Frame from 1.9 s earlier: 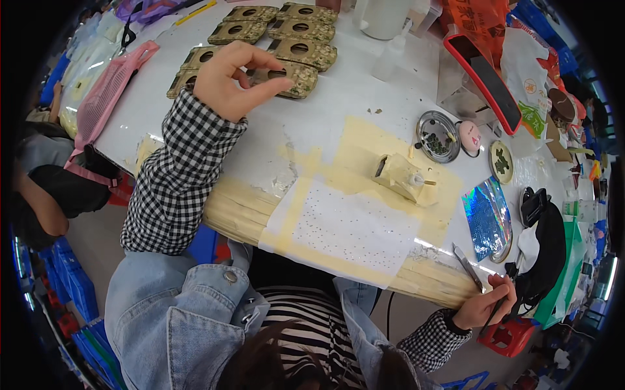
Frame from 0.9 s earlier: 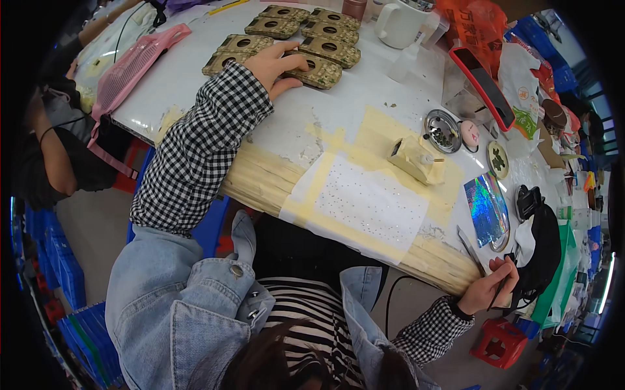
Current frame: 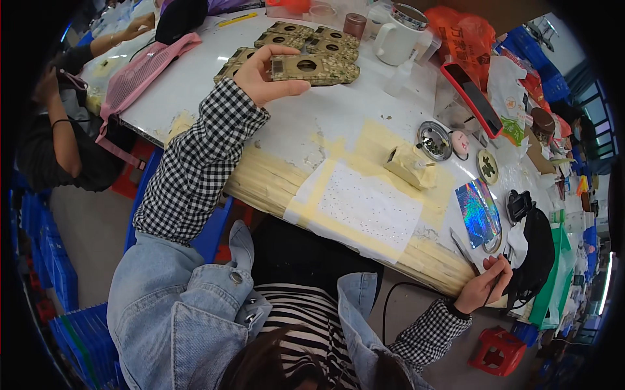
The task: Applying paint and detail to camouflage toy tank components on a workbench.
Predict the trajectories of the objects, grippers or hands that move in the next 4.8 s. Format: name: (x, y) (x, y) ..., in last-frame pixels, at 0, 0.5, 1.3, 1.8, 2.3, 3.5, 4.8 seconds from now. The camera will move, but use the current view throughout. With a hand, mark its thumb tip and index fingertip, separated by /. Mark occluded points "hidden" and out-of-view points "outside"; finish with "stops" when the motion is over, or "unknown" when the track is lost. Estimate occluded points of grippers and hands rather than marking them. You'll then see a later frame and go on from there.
camouflage toy tank hull: (312, 68) (393, 77) (373, 126) (378, 133) (383, 141) (385, 146) (382, 120)
black tweezers: (492, 284) (484, 218) (448, 197) (463, 201) (482, 206) (454, 182) (374, 346)
needle applicator with wooden handle: (430, 164) (430, 164) (432, 165) (446, 167) (464, 170) (431, 150) (430, 164)
left hand: (303, 83)/(297, 54) (374, 50)/(387, 51) (356, 90)/(383, 102) (368, 97)/(385, 107) (374, 102)/(389, 111) (376, 105)/(391, 113) (363, 88)/(384, 96)
right hand: (502, 263)/(499, 258) (476, 197)/(476, 191) (435, 175)/(443, 166) unknown

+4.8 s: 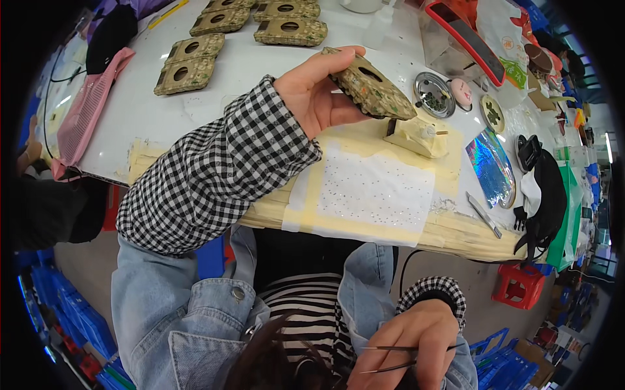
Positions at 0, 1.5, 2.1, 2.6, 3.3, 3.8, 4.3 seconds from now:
black tweezers: (408, 357) (422, 243) (413, 218) stops
right hand: outside/(428, 389) (423, 258)/(416, 213) (383, 214)/(379, 206) stops

